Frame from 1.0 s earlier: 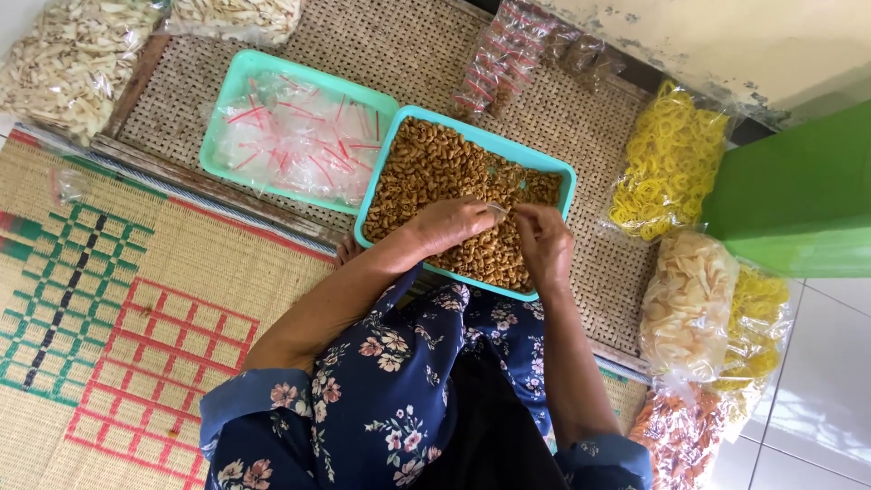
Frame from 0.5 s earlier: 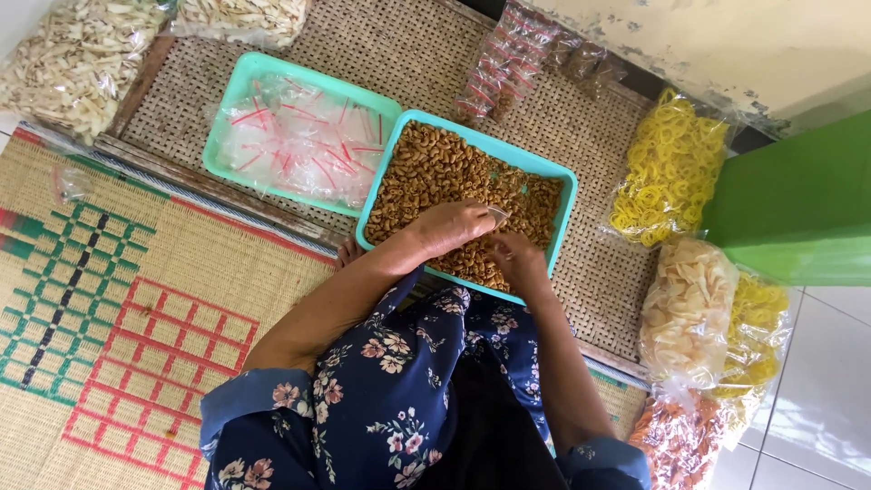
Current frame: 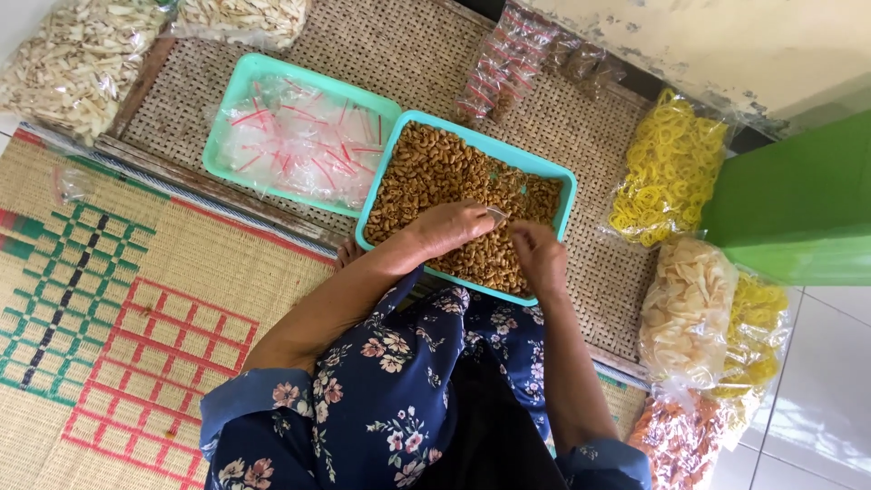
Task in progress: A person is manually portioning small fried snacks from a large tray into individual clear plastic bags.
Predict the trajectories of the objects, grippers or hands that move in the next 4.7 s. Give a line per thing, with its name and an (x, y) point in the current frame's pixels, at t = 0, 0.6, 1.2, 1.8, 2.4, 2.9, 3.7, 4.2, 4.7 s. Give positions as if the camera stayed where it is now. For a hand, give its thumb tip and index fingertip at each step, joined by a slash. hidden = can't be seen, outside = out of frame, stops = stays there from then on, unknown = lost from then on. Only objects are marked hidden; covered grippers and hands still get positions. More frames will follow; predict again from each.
right hand: (510, 236)/(510, 227) (519, 256)/(522, 241) (501, 252)/(495, 243) (505, 246)/(500, 239) (516, 246)/(516, 235) (495, 254)/(491, 245) (497, 263)/(498, 249) (516, 219)/(516, 207) (461, 264)/(456, 254)

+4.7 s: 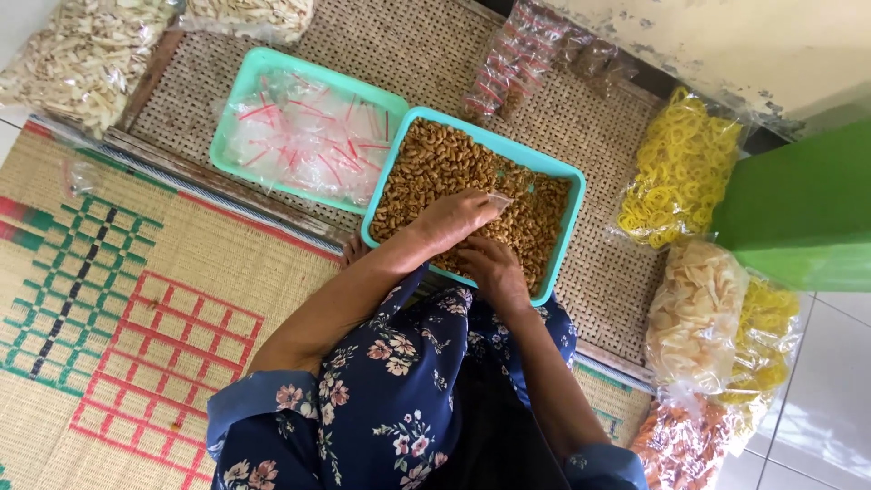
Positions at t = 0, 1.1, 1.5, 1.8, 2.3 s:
right hand: (467, 262)/(462, 252) (520, 243)/(520, 226) (502, 256)/(502, 246) (517, 233)/(517, 225) (516, 227)/(519, 213)

